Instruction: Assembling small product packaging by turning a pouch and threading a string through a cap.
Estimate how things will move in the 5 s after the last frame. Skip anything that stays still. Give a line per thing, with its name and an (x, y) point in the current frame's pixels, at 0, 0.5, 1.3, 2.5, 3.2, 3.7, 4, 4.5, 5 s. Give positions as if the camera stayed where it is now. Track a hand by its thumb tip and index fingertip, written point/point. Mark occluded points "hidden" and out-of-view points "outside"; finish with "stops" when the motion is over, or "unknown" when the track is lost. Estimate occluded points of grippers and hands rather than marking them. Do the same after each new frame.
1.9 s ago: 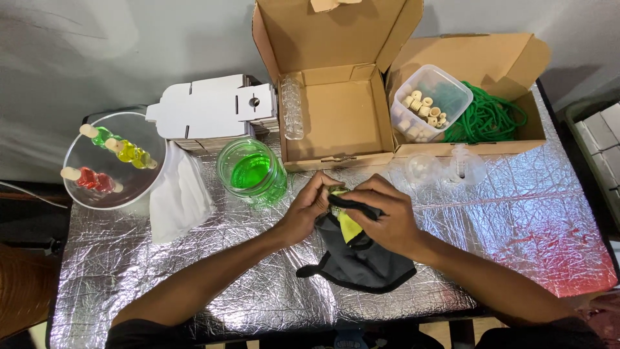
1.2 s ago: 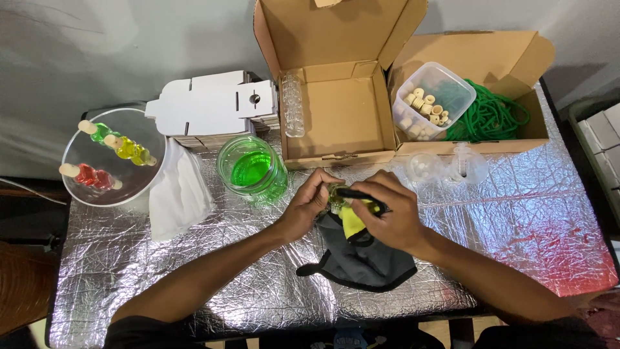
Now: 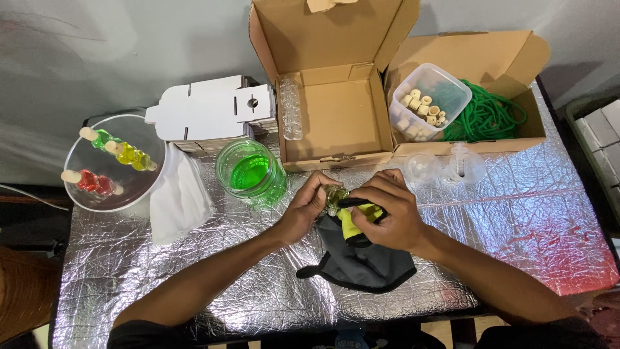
left hand: (320, 189)/(336, 190) (330, 191)/(342, 192) (324, 186)/(336, 186) (325, 185)/(338, 188) (327, 181)/(342, 182) (335, 190)/(346, 194) (327, 189)/(339, 188) (322, 185)/(338, 186) (330, 185)/(345, 187)
right hand: (352, 202)/(349, 200) (342, 207)/(342, 203) (340, 212)/(336, 206) (342, 212)/(332, 204) (340, 211)/(337, 203) (340, 208)/(337, 203) (349, 197)/(346, 190) (350, 195)/(346, 191) (338, 210)/(331, 206)

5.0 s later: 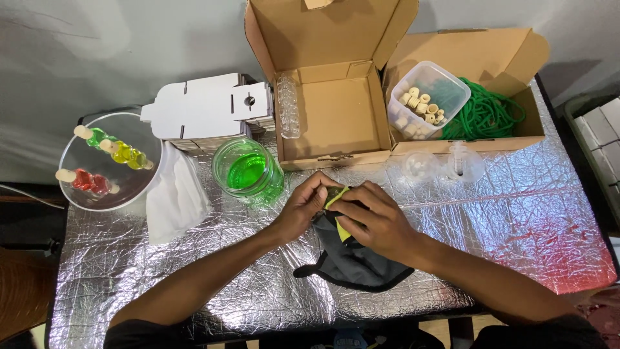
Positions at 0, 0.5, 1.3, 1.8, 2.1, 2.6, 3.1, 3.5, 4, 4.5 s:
left hand: (327, 184)/(342, 186) (317, 179)/(334, 181) (316, 178)/(328, 176) (325, 183)/(344, 173) (338, 199)/(347, 178) (333, 194)/(344, 180) (336, 197)/(346, 193) (339, 197)/(351, 192) (329, 188)/(343, 177) (326, 192)/(339, 181)
right hand: (336, 210)/(328, 205) (353, 209)/(340, 210) (364, 194)/(356, 193) (345, 194)/(340, 189) (346, 193)/(342, 185) (349, 187)/(345, 181) (347, 187)/(345, 182) (341, 197)/(338, 189) (336, 207)/(333, 208) (343, 199)/(339, 194)

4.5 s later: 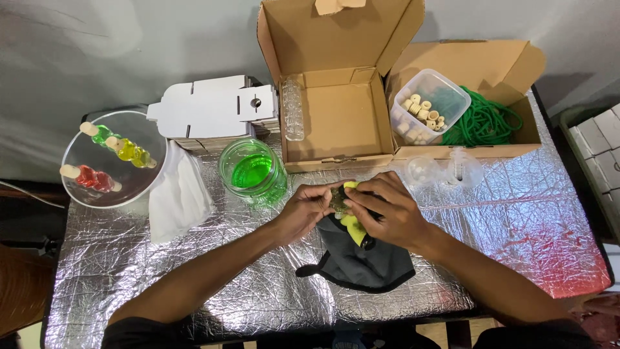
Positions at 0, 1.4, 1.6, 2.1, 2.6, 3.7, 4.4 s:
left hand: (331, 194)/(343, 184) (330, 186)/(345, 172) (330, 184)/(344, 170) (333, 193)/(347, 180) (341, 191)/(353, 178) (330, 192)/(346, 181) (336, 188)/(347, 173)
right hand: (349, 200)/(346, 195) (341, 209)/(336, 208) (345, 211)/(341, 207) (347, 202)/(340, 197) (341, 215)/(335, 214) (349, 205)/(348, 206) (343, 205)/(333, 202)

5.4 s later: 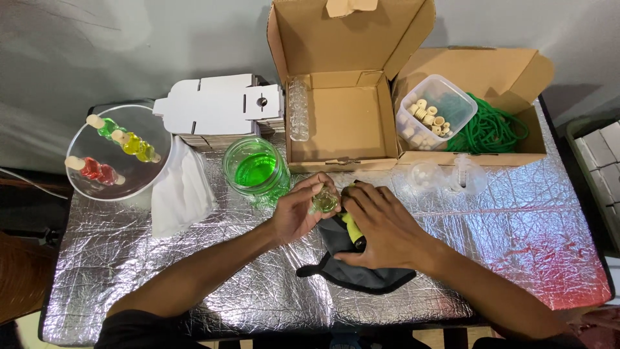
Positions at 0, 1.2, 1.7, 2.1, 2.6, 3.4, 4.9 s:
dark grey and yellow cloth: (360, 256) (503, 248) stops
small glass bottle of green liquid: (325, 201) (334, 210) (340, 199) (338, 195) (339, 191) stops
left hand: (317, 185)/(333, 188) (340, 197)/(339, 212) (330, 187)/(330, 194) (342, 211)/(343, 178) (343, 200)/(343, 187) (340, 195)/(346, 176) (338, 196)/(345, 172)
right hand: (332, 253)/(345, 209) (336, 238)/(338, 203) (330, 208)/(327, 198) (343, 189)/(344, 175) (387, 182)/(376, 163) (449, 113)/(440, 110) (435, 108)/(432, 107)

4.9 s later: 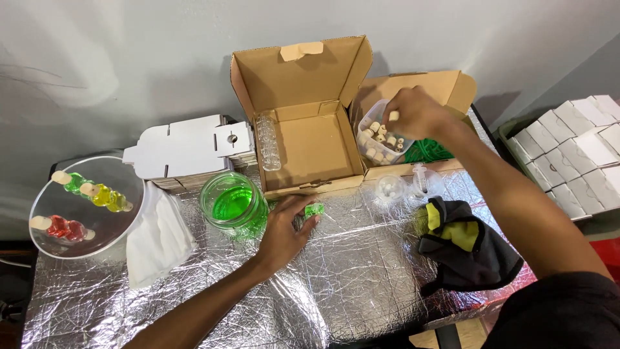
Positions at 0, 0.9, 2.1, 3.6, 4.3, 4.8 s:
wooden bottle cap: (394, 115) (352, 224) (345, 225) stops
length of green string: hidden hidden hidden hidden (392, 249) (377, 206)
left hand: (315, 216)/(318, 193) (324, 238)/(331, 232) (334, 250)/(340, 245) (329, 240)/(332, 236) (329, 239)/(331, 235) (333, 246)/(328, 244)
right hand: (387, 127)/(385, 127) (344, 239)/(346, 228) (428, 165)/(434, 169) unknown

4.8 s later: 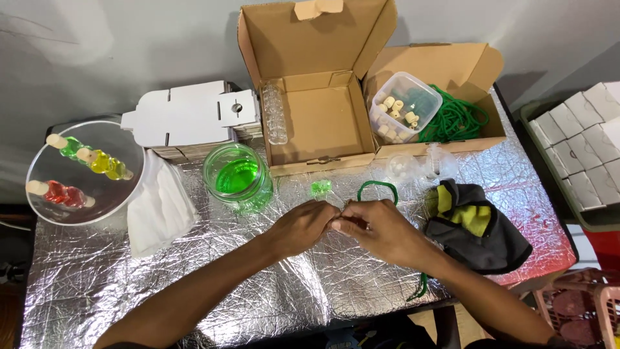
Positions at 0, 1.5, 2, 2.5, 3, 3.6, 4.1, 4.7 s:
length of green string: (386, 186) (377, 184) (375, 208) (352, 226) stops
left hand: (336, 225)/(330, 222) (341, 228)/(340, 218) (351, 246)/(355, 207) (349, 243)/(352, 243) (345, 237)/(356, 238) (341, 231)/(352, 226) stops
right hand: (339, 225)/(343, 229) (368, 214)/(366, 217) (391, 246)/(375, 249) (380, 247)/(364, 249) (375, 244)/(360, 238) (373, 229)/(352, 211) (364, 233)/(354, 221) (363, 232)/(353, 220)

